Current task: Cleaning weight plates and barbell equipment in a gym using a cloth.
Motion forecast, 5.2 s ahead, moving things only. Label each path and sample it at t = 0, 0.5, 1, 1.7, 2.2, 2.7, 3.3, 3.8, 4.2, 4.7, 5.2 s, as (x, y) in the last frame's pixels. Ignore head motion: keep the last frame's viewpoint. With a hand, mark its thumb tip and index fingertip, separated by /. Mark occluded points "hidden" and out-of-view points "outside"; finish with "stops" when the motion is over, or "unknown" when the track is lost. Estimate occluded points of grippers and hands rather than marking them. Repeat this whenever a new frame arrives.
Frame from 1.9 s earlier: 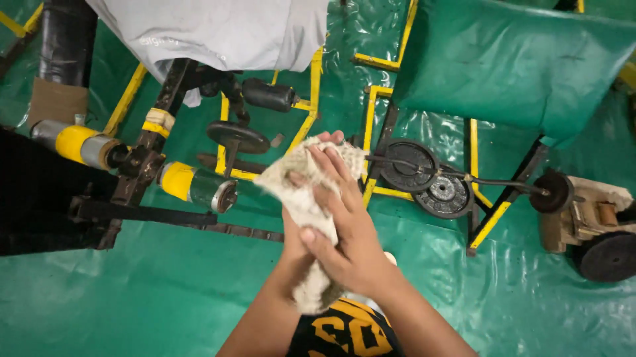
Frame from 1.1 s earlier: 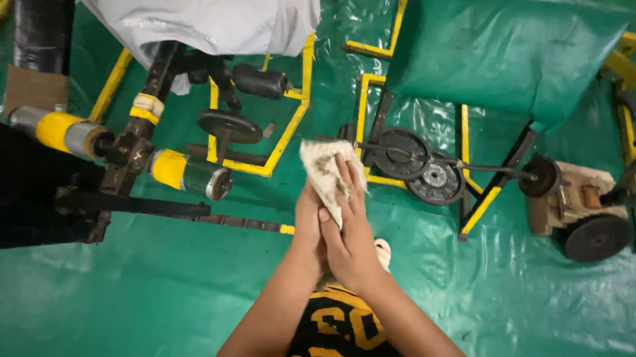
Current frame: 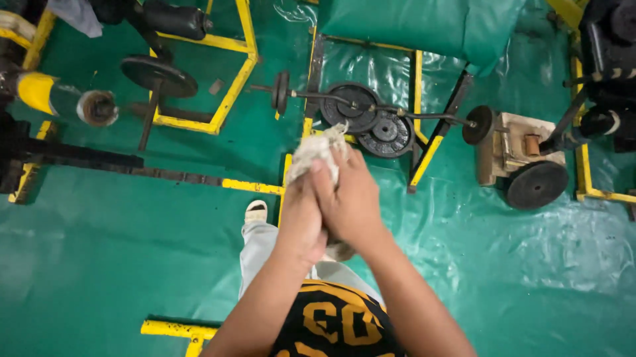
off-white cleaning cloth: (318, 159) (343, 181) (325, 199) (321, 202) (359, 226) (351, 205) (333, 225) (238, 198) (187, 166) (137, 150) (138, 152)
black barbell collar: (271, 143) (327, 162) hidden hidden (319, 208) (291, 218) (265, 227) (194, 176) (107, 119) (63, 94) (38, 76)
left hand: (311, 167)/(331, 158) (320, 152)/(328, 153) (271, 144)/(306, 147) (282, 169)/(319, 172) (300, 172)/(330, 183) (333, 193)/(352, 190) (251, 206)/(259, 201) (216, 185)/(185, 151) (138, 134)/(102, 105) (95, 101)/(51, 83) (94, 85)/(41, 68)
right hand: (315, 166)/(323, 148) (337, 173)/(332, 162) (333, 208)/(327, 187) (313, 218)/(329, 175) (351, 221)/(349, 199) (350, 214)/(344, 192) (347, 176)/(334, 180) (223, 179)/(228, 186) (167, 137)/(183, 132) (109, 125)/(124, 119) (119, 123)/(136, 110)

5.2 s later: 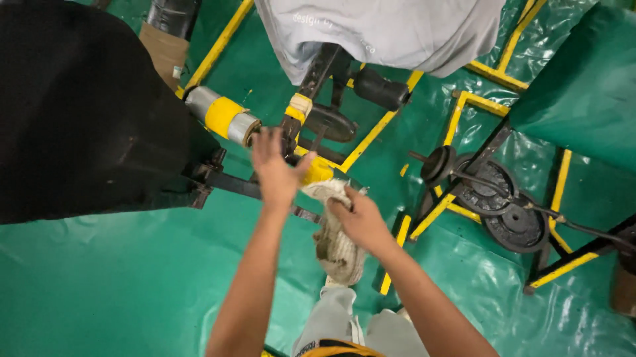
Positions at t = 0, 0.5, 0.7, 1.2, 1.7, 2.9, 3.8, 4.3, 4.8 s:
off-white cleaning cloth: (337, 236) (394, 230) (426, 242) (533, 236) (551, 236) (456, 215) (437, 204) (439, 203) (438, 210)
left hand: (312, 154)/(277, 130) (384, 195)/(380, 182) (421, 208)/(410, 194) (515, 204)/(507, 199) (521, 192)/(515, 186) (415, 185)/(405, 181) (418, 163)/(410, 159) (418, 170)/(409, 163) (420, 192)/(428, 175)
right hand: (331, 203)/(342, 188) (415, 201)/(415, 188) (450, 217)/(449, 203) (569, 220)/(561, 208) (579, 209)/(564, 202) (452, 194)/(459, 178) (425, 190)/(441, 168) (428, 184)/(442, 165) (427, 190)/(442, 171)

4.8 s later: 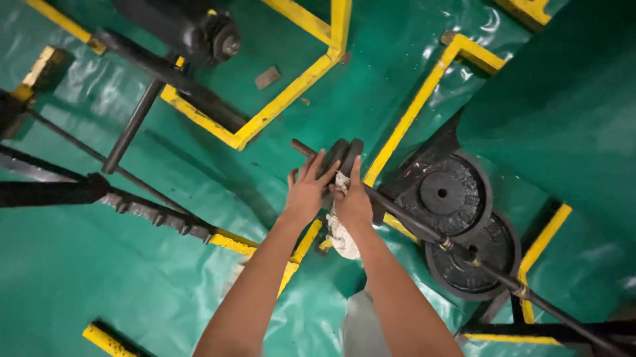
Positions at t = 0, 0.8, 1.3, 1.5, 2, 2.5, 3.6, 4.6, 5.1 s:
left hand: (322, 189)/(336, 162) (336, 127)/(322, 109) (327, 120)/(307, 98) (336, 125)/(331, 99) (332, 163)/(345, 146) (323, 196)/(347, 148) (322, 174)/(340, 135) (305, 171)/(327, 149) (315, 189)/(327, 137)
right hand: (333, 186)/(364, 156) (336, 191)/(367, 157) (337, 186)/(364, 152) (342, 187)/(368, 153) (342, 187)/(368, 154) (341, 186)/(367, 153) (343, 181)/(367, 149) (343, 184)/(366, 154) (349, 181)/(371, 152)

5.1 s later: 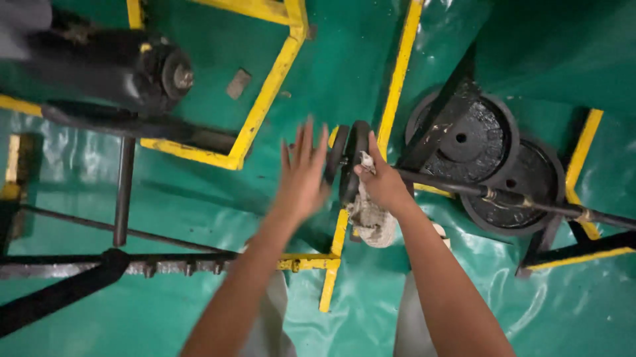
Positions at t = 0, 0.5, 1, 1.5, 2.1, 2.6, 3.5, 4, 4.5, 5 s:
off-white cleaning cloth: (372, 213) (366, 211) (366, 204) (403, 158) (360, 142) (345, 242) hidden hidden hidden outside
small black weight plate: (336, 155) (328, 156) (332, 156) (341, 168) (287, 155) (275, 213) outside outside outside outside
left hand: (324, 186)/(323, 128) (334, 146)/(335, 97) (306, 174)/(320, 176) (332, 176)/(340, 174) (280, 169)/(289, 167) (235, 239)/(250, 210) outside outside outside outside
right hand: (357, 168)/(374, 132) (354, 167)/(372, 130) (357, 160)/(376, 124) (338, 135)/(360, 129) (281, 135)/(299, 121) (322, 201)/(333, 193) unknown

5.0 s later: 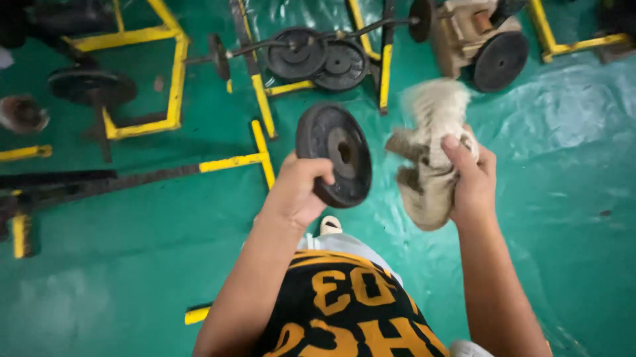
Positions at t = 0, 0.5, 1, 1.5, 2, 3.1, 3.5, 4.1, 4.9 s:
off-white cleaning cloth: (431, 154) (319, 132) (363, 145) (373, 130) (382, 128) (377, 144) (332, 168) (461, 135) (317, 156)
small black weight plate: (336, 155) (286, 175) (317, 172) (333, 162) (340, 168) (332, 147) (327, 134) (315, 136) (326, 133)
left hand: (330, 180)/(336, 156) (296, 197)/(305, 158) (316, 201)/(324, 163) (330, 193)/(350, 150) (346, 199)/(365, 146) (305, 153)/(330, 131) (283, 94)/(328, 120) (267, 119)/(303, 105) (277, 110)/(311, 103)
right hand: (435, 150)/(424, 144) (319, 165)/(318, 140) (356, 153)/(358, 132) (376, 154)/(384, 132) (371, 151)/(381, 119) (362, 149)/(365, 142) (348, 170)/(352, 149) (470, 145)/(479, 133) (349, 213)/(314, 184)

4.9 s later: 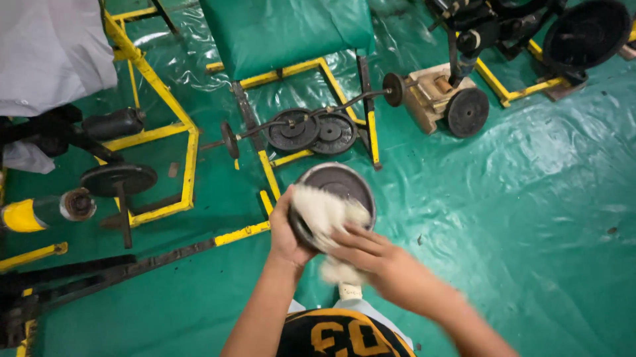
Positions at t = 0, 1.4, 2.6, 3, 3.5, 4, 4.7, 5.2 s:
off-white cleaning cloth: (330, 223) (335, 203) (382, 195) (328, 176) (342, 204) (352, 192) (317, 198) (336, 218)
small black weight plate: (334, 203) (319, 228) (336, 233) (321, 226) (304, 222) (316, 220) (293, 241) (322, 244)
left hand: (291, 190)/(317, 181) (290, 204)/(317, 191) (325, 238)/(334, 217) (305, 243)/(314, 207) (289, 242)/(295, 208) (297, 230)/(289, 211) (294, 242)/(280, 248) (299, 268)/(287, 224)
right hand: (366, 271)/(332, 247) (342, 237)/(345, 196) (391, 183)/(382, 178) (330, 175)/(328, 179) (330, 179)/(316, 188) (345, 189)/(338, 183) (314, 222)/(316, 209) (343, 222)/(330, 222)

